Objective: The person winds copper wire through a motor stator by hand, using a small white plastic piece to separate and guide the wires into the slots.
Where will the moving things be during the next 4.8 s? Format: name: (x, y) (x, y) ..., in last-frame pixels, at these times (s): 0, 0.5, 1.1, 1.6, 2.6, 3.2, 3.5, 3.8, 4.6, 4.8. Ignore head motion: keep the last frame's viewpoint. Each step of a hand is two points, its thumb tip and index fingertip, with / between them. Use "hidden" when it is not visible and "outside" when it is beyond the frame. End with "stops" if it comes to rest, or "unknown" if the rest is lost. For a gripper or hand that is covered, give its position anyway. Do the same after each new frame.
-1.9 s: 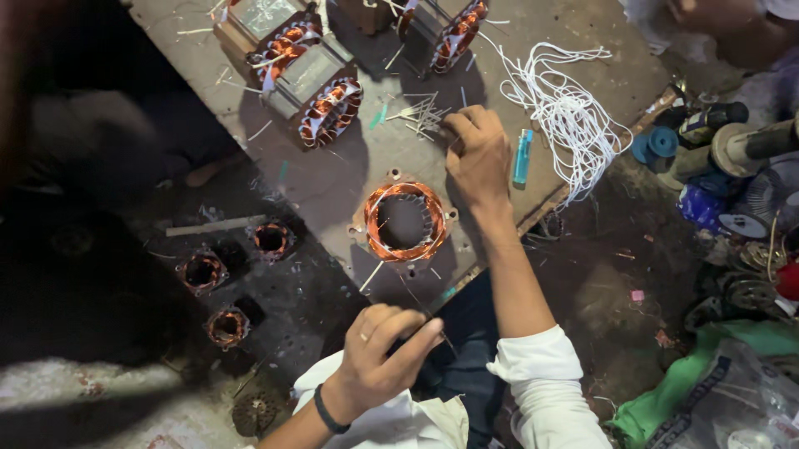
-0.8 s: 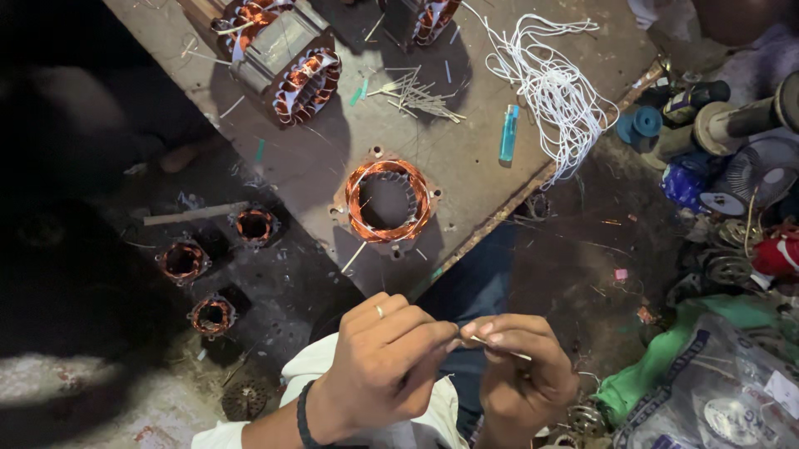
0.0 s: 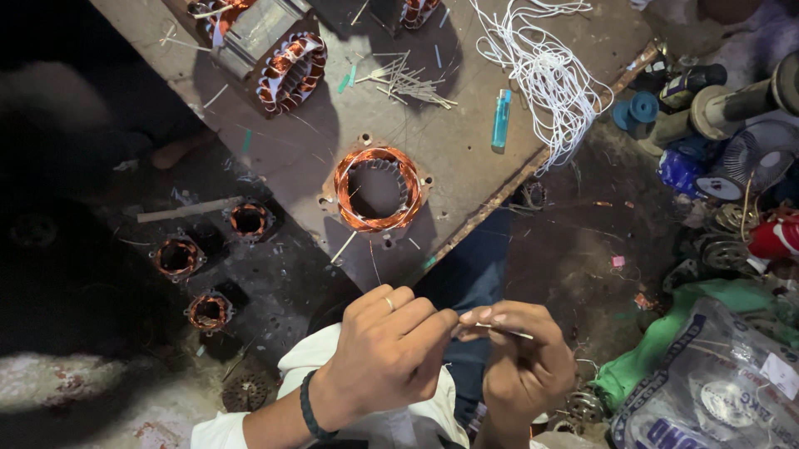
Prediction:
small white insulating sleeve: (504, 331) (507, 334) (480, 323) (463, 324) hidden (387, 254) (381, 260) (384, 251) hidden hidden
left hand: (437, 338)/(451, 320) (435, 338)/(451, 321) (451, 328)/(450, 289) (442, 330)/(436, 299) (408, 265)/(452, 196) (189, 254)/(195, 248) (394, 297)/(394, 275) (365, 292)/(363, 283) (416, 254)/(438, 234) (411, 255)/(430, 241)
right hand: (498, 321)/(501, 316) (499, 327)/(503, 318) (475, 324)/(475, 317) (448, 314)/(451, 308) (462, 249)/(463, 242) (434, 264)/(444, 250) (408, 299)/(408, 288) (393, 313)/(407, 272) (470, 248)/(458, 249) (472, 246)/(460, 246)

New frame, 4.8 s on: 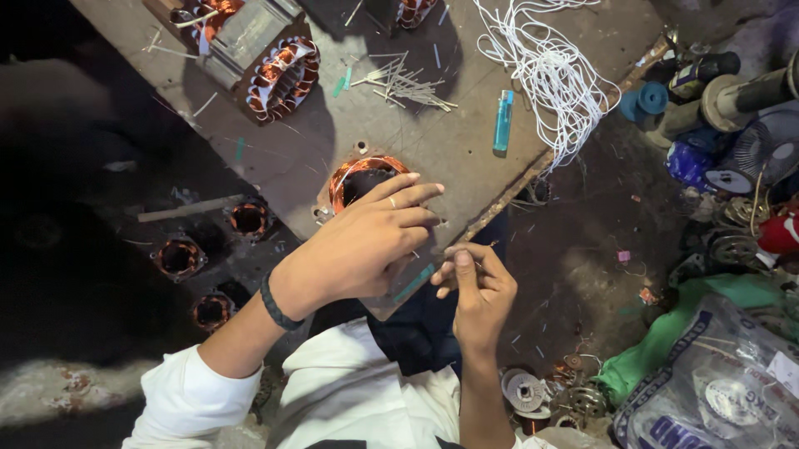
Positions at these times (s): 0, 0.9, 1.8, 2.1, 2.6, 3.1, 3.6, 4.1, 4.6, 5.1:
right hand: (461, 251)/(449, 251) (436, 257)/(440, 251) (443, 252)/(447, 249) (421, 271)/(427, 265) (437, 256)/(442, 260) (433, 263)/(436, 259) (549, 251)/(556, 246) (436, 263)/(439, 252) (431, 262)/(433, 254) (426, 258)/(430, 250)

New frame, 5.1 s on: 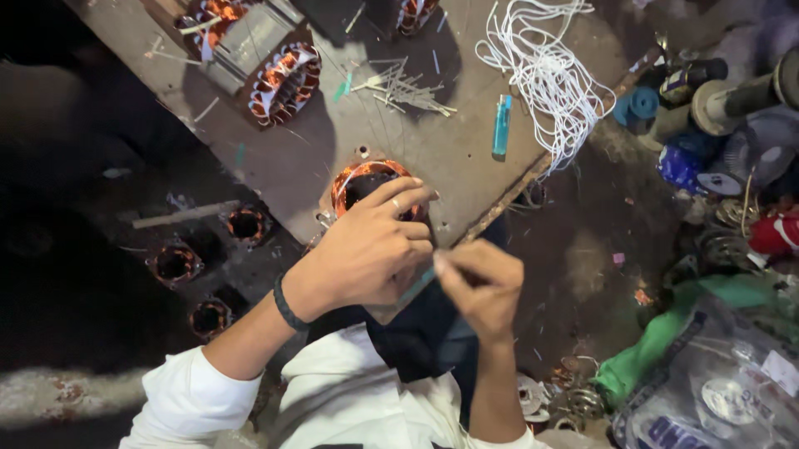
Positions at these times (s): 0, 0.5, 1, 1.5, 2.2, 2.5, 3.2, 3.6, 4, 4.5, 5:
copper-wound motor stator: (375, 198) (376, 201) (372, 206) stops
small white insulating sleeve: hidden hidden (386, 252) (386, 252) (366, 269) (372, 265) (384, 254) (391, 250) stops
left hand: (405, 277)/(414, 258) (405, 285)/(413, 265) (370, 315)/(369, 298) (336, 287)/(329, 245) (328, 283)/(352, 261) (344, 282)/(363, 262) (366, 264)/(371, 251) (337, 279)/(334, 265) (350, 315)/(377, 292) (386, 346)/(380, 329) (397, 303)/(397, 298)
right hand: (430, 265)/(434, 257) (418, 290)/(420, 282) (470, 248)/(458, 237) (426, 272)/(429, 248) (389, 278)/(385, 260) (375, 283)/(373, 259) (397, 254)/(398, 250) (402, 249)/(433, 226) (451, 191)/(461, 182) (402, 106)/(406, 91) (481, 169)/(482, 160)

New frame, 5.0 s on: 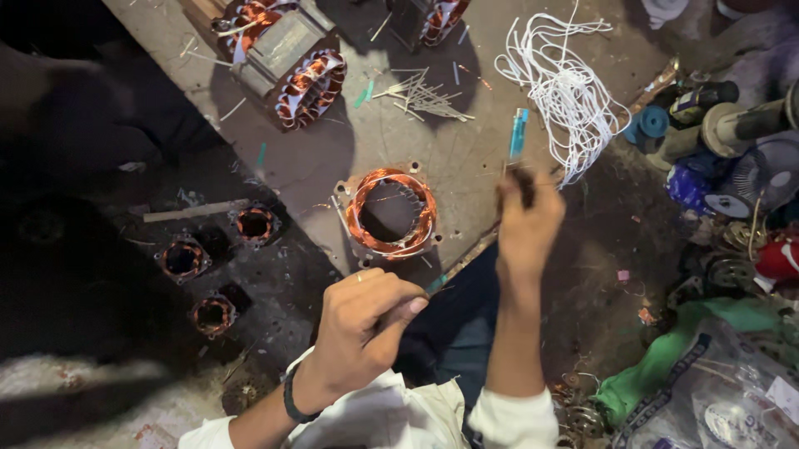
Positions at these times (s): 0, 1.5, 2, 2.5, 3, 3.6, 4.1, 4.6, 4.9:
small white insulating sleeve: (506, 168) (486, 318) (468, 315) (411, 301) (403, 276) (401, 268) (429, 259) hidden hidden
left hand: (419, 305)/(419, 300) (455, 320)/(463, 301) (441, 313)/(428, 298) (449, 405)/(454, 384) outside/(447, 443) (398, 308)/(417, 277) (436, 302)/(447, 273) (423, 285)/(452, 256) (435, 276)/(446, 266)
right hand: (503, 176)/(504, 167) (483, 312)/(486, 309) (468, 311)/(468, 307) (418, 329)/(421, 298) (446, 221)/(457, 204) (422, 331)/(452, 310) (507, 239)/(500, 231) (516, 270)/(502, 274) (515, 266)/(501, 267)

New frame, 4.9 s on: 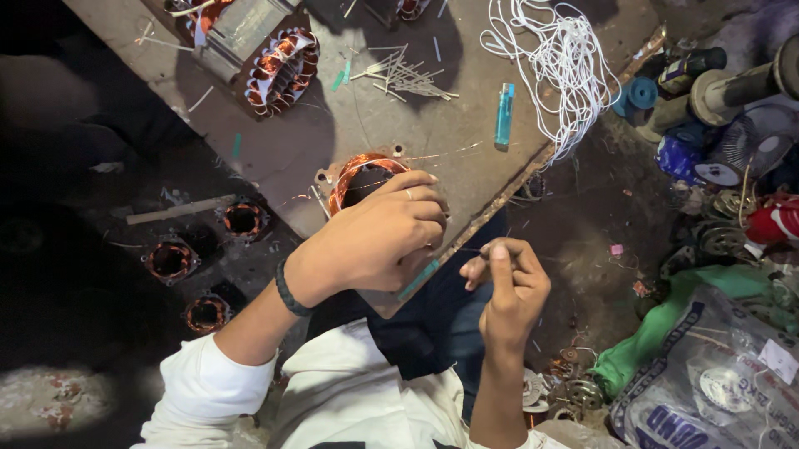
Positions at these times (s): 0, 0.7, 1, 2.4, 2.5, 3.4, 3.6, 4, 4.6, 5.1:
left hand: (418, 261)/(428, 250) (416, 267)/(431, 251) (410, 273)/(434, 250) (422, 266)/(431, 251) (418, 266)/(438, 250) (410, 272)/(431, 245) (412, 272)/(430, 248) (418, 273)/(430, 255) (423, 274)/(431, 256) (419, 275)/(449, 244)
right hand: (500, 245)/(486, 247) (443, 263)/(449, 260) (446, 261)/(449, 254) (452, 265)/(458, 263) (448, 266)/(457, 269) (492, 281)/(508, 264) (458, 271)/(468, 253) (457, 263)/(463, 261) (454, 266)/(457, 265) (410, 307)/(416, 290)

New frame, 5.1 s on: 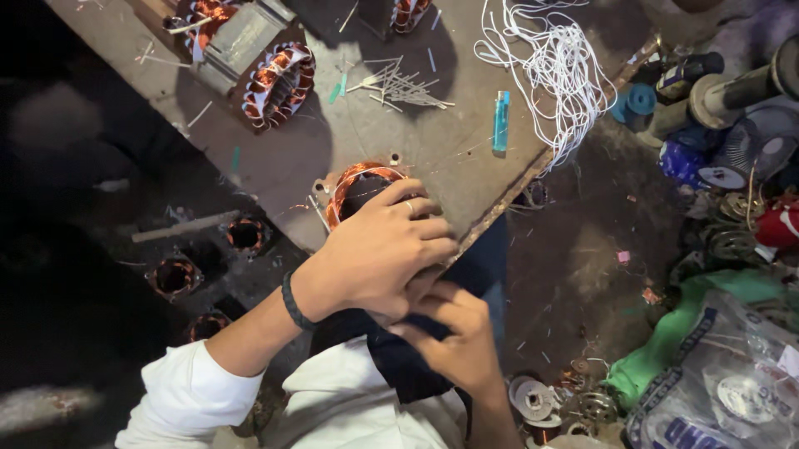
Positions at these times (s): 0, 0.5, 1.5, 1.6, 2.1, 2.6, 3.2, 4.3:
small white insulating sleeve: hidden (403, 252) (369, 268) (371, 266) (370, 274) (384, 264) (387, 253) (392, 242)
left hand: (416, 284)/(445, 253) (360, 305)/(324, 262) (345, 256)/(350, 247) (338, 266)/(350, 252) (346, 271)/(351, 261) (363, 277)/(369, 260) (369, 265)/(371, 246) (369, 257)/(371, 246)
right hand: (409, 316)/(415, 299) (443, 242)/(432, 209) (390, 274)/(383, 293) (396, 266)/(387, 294) (373, 276)/(376, 264) (413, 267)/(410, 257) (398, 258)/(402, 253) (402, 230)/(426, 172)

